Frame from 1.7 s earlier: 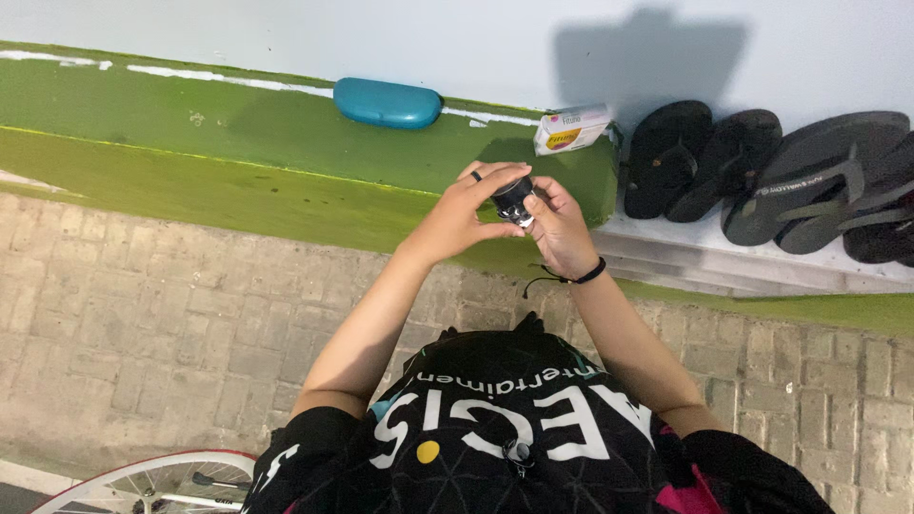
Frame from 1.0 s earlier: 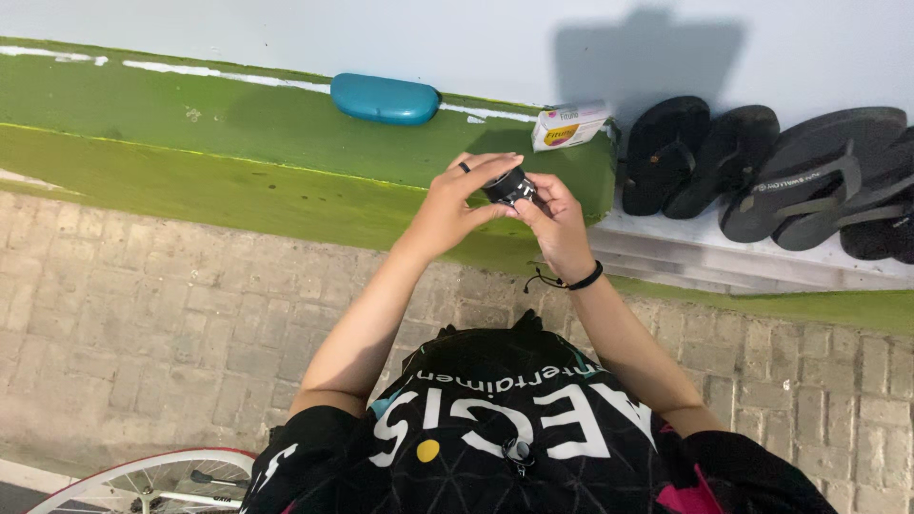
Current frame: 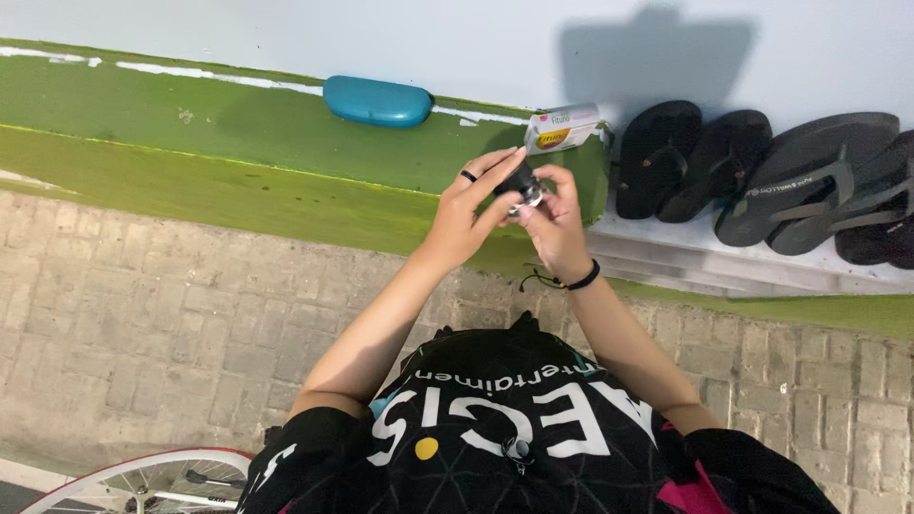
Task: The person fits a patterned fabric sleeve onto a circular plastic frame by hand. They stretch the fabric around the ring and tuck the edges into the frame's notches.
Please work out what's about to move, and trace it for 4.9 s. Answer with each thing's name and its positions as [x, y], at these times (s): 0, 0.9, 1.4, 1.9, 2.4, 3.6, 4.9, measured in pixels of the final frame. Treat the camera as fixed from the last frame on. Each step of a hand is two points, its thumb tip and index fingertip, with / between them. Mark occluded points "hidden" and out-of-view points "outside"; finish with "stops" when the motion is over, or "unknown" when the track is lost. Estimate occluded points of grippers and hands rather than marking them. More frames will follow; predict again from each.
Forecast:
black tape-like ring: [516, 180] [521, 190] [476, 184] [543, 145] stops
long camouflage fabric strip: [528, 197] [536, 191] [528, 186] [504, 184] [489, 171] [477, 151] [484, 163]
short camouflage fabric piece: hidden hidden hidden hidden [521, 183] [558, 128] [558, 128]
left hand: [516, 199]/[519, 155] [526, 221]/[519, 169] [477, 207]/[473, 162] [501, 203]/[490, 168] [485, 176]/[482, 150] [456, 154]/[460, 135] [429, 130]/[434, 133]
right hand: [521, 208]/[535, 171] [551, 193]/[543, 167] [530, 202]/[544, 161] [506, 218]/[520, 167] [516, 180]/[512, 167] [496, 167]/[498, 145] [554, 192]/[544, 178]

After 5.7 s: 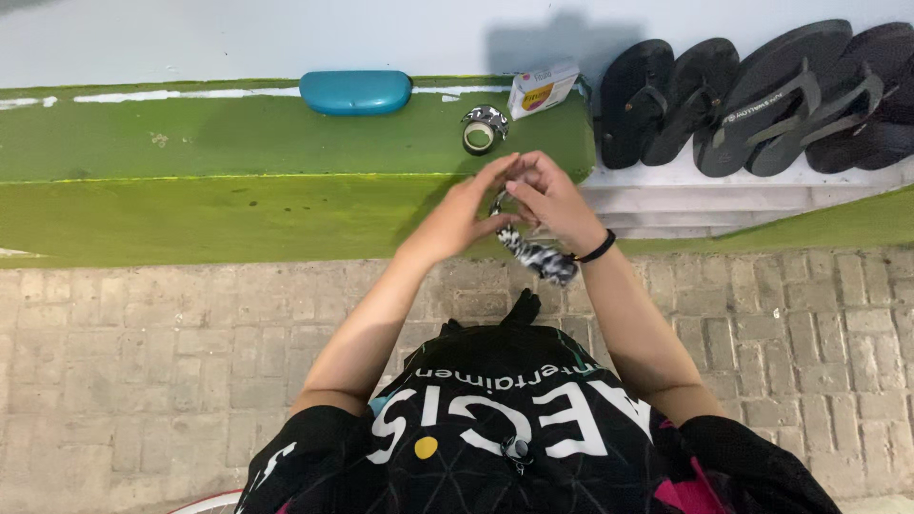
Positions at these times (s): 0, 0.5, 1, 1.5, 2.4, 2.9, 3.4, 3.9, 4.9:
long camouflage fabric strip: [528, 250] [488, 222] [503, 243] [521, 234] [516, 243] [535, 243] [526, 192] [536, 162] [482, 151]
left hand: [515, 223]/[517, 153] [502, 203]/[509, 174] [511, 196]/[523, 191] [515, 198]/[521, 196] [507, 198]/[509, 181] [509, 201]/[513, 180] [496, 190]/[490, 178] [503, 208]/[495, 186] [497, 194]/[502, 183]
right hand: [513, 187]/[512, 175] [519, 199]/[517, 170] [525, 204]/[528, 174] [531, 181]/[528, 167] [526, 203]/[522, 180] [524, 200]/[524, 183] [520, 215]/[525, 218] [499, 201]/[507, 181] [522, 193]/[530, 169]

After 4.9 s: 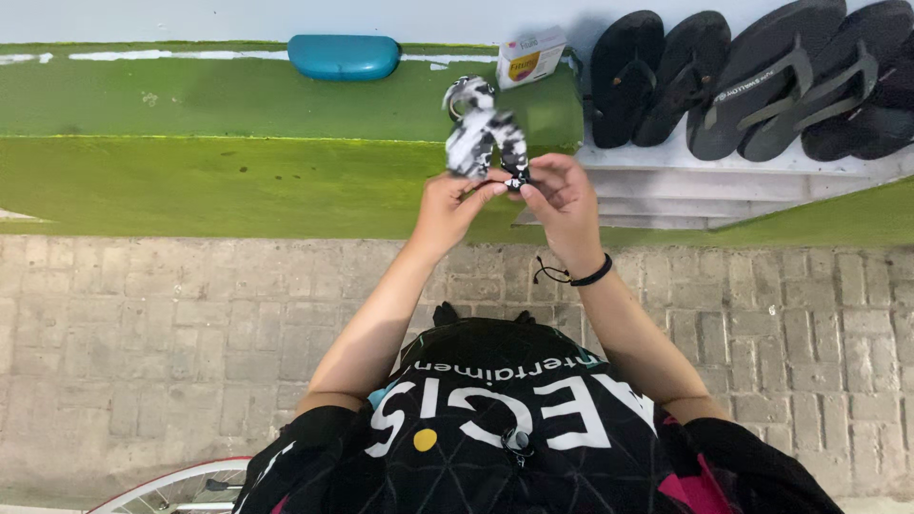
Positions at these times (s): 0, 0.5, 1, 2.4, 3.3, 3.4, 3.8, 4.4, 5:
long camouflage fabric strip: [486, 143] [501, 151] [503, 146] [438, 173] [507, 232] [506, 231] [491, 214] [487, 209] [482, 181]
left hand: [500, 188]/[506, 176] [505, 197]/[510, 184] [497, 197]/[506, 181] [509, 222]/[514, 193] [485, 182]/[490, 174] [485, 182]/[491, 174] [472, 206]/[478, 189] [468, 196]/[464, 168] [469, 167]/[456, 139]
right hand: [526, 187]/[535, 162] [530, 183]/[530, 169] [524, 191]/[513, 177] [507, 212]/[510, 206] [497, 196]/[503, 176] [495, 195]/[504, 177] [489, 220]/[485, 201] [481, 204]/[470, 179] [480, 173]/[470, 145]

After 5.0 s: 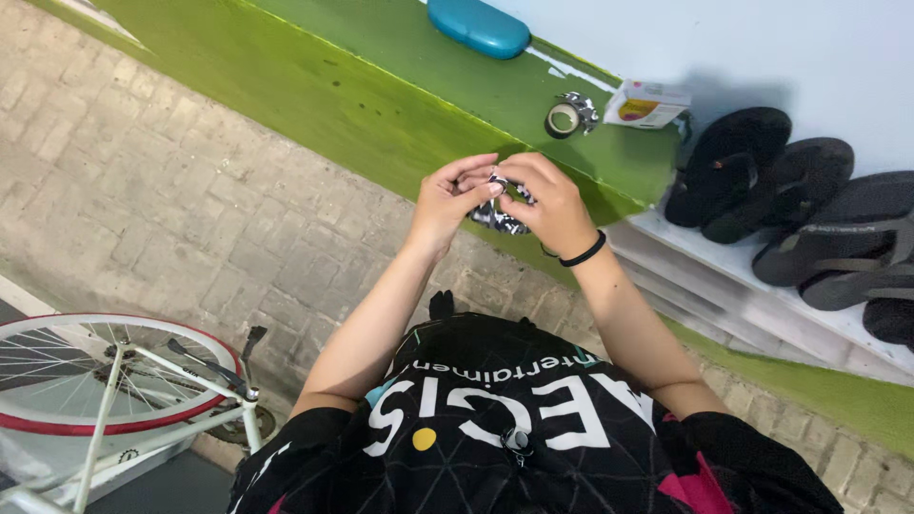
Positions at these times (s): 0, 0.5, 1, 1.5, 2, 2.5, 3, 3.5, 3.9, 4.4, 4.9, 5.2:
long camouflage fabric strip: [500, 208] [504, 187] [503, 186] [505, 179] [504, 183] [492, 189] [495, 182] [488, 187] [483, 195] [493, 184] [493, 176] [494, 186]
left hand: [494, 188]/[493, 156] [495, 185]/[492, 150] [490, 187]/[493, 160] [491, 180]/[490, 154] [490, 186]/[495, 158] [490, 187]/[490, 153] [485, 182]/[486, 148] [482, 177]/[480, 150] [485, 187]/[489, 154] [490, 169]/[486, 154] [474, 165]/[474, 142] [482, 183]/[484, 156]
right hand: [500, 201]/[500, 172] [491, 191]/[502, 167] [492, 195]/[500, 167] [492, 189]/[502, 163] [489, 191]/[492, 166] [489, 193]/[485, 163] [489, 194]/[487, 158] [486, 192]/[488, 162] [485, 192]/[481, 158] [489, 179]/[494, 147] [485, 179]/[486, 146] [487, 189]/[486, 156]

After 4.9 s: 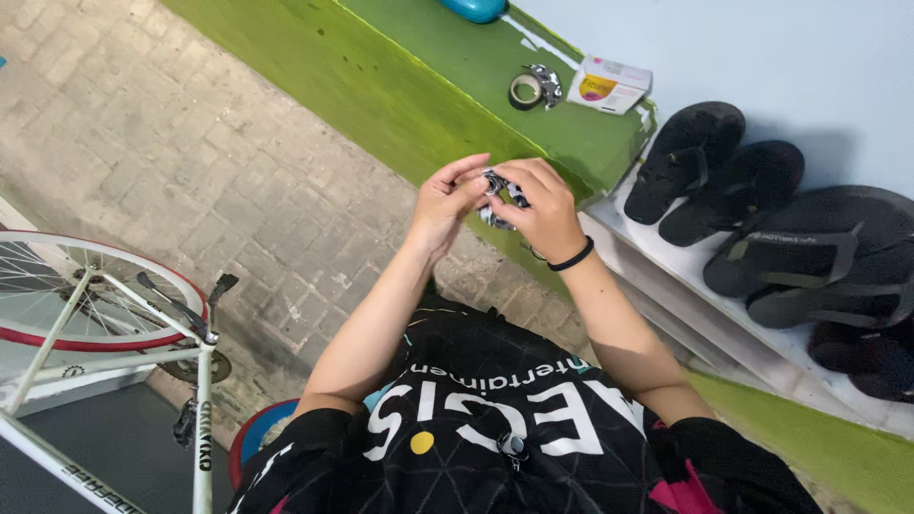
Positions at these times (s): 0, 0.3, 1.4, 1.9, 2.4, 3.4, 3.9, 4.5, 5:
long camouflage fabric strip: [500, 197] [499, 207] [500, 194] [497, 192] [500, 205] [517, 195] [523, 208] [536, 211] [554, 210]
left hand: [481, 182]/[483, 157] [487, 201]/[492, 173] [491, 188]/[496, 173] [490, 194]/[494, 173] [495, 199]/[504, 174] [505, 195]/[509, 162] [516, 208]/[520, 189] [527, 209]/[534, 178] [547, 214]/[554, 191]
right hand: [492, 200]/[498, 170] [493, 211]/[496, 179] [493, 209]/[497, 173] [497, 207]/[505, 178] [497, 222]/[499, 188] [514, 213]/[532, 192] [509, 223]/[539, 208] [523, 225]/[551, 201] [533, 231]/[568, 211]

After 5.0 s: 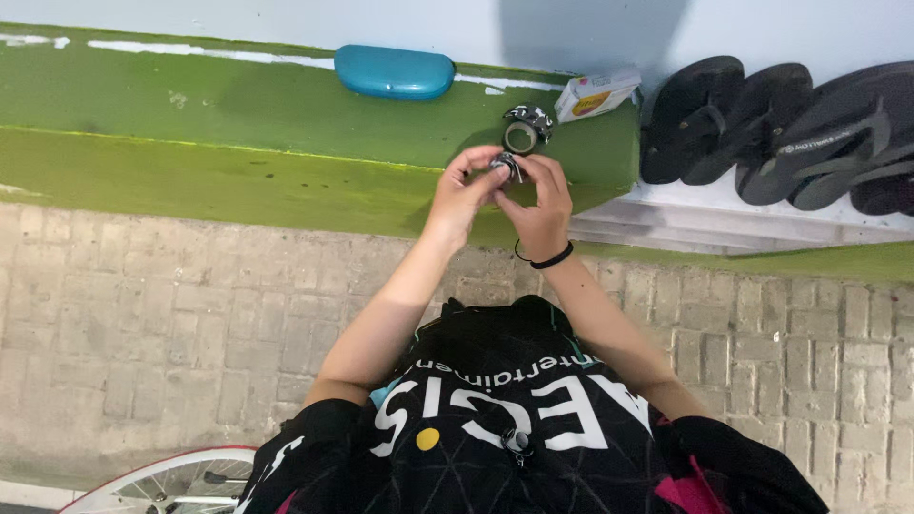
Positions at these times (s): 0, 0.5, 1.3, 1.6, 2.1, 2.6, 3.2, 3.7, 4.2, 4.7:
black tape-like ring: [520, 136] [522, 139] [524, 152] [526, 156] [526, 159] [505, 163] [498, 159] [492, 143] [491, 159] [551, 148]
long camouflage fabric strip: [506, 166] [555, 141] [536, 148] [538, 153] [529, 156] [497, 170] [493, 165] [490, 143] [488, 159] [538, 145]
short camouflage fabric piece: [530, 117] [530, 117] [530, 117] [530, 117] [530, 117] [530, 117] [530, 117] [539, 111] [513, 155] [530, 141]
left hand: [503, 173]/[500, 151] [519, 168]/[505, 130] [526, 178]/[524, 133] [525, 182]/[528, 135] [529, 191]/[528, 133] [516, 166]/[498, 156] [499, 168]/[494, 149] [493, 155]/[489, 124] [503, 182]/[508, 142] [475, 127]/[476, 108]
right hand: [495, 192]/[515, 158] [549, 151]/[564, 125] [538, 157]/[542, 132] [535, 164]/[542, 138] [532, 162]/[526, 144] [520, 175]/[513, 151] [513, 170]/[510, 156] [541, 139]/[541, 124] [511, 161]/[529, 145] [534, 155]/[543, 141]

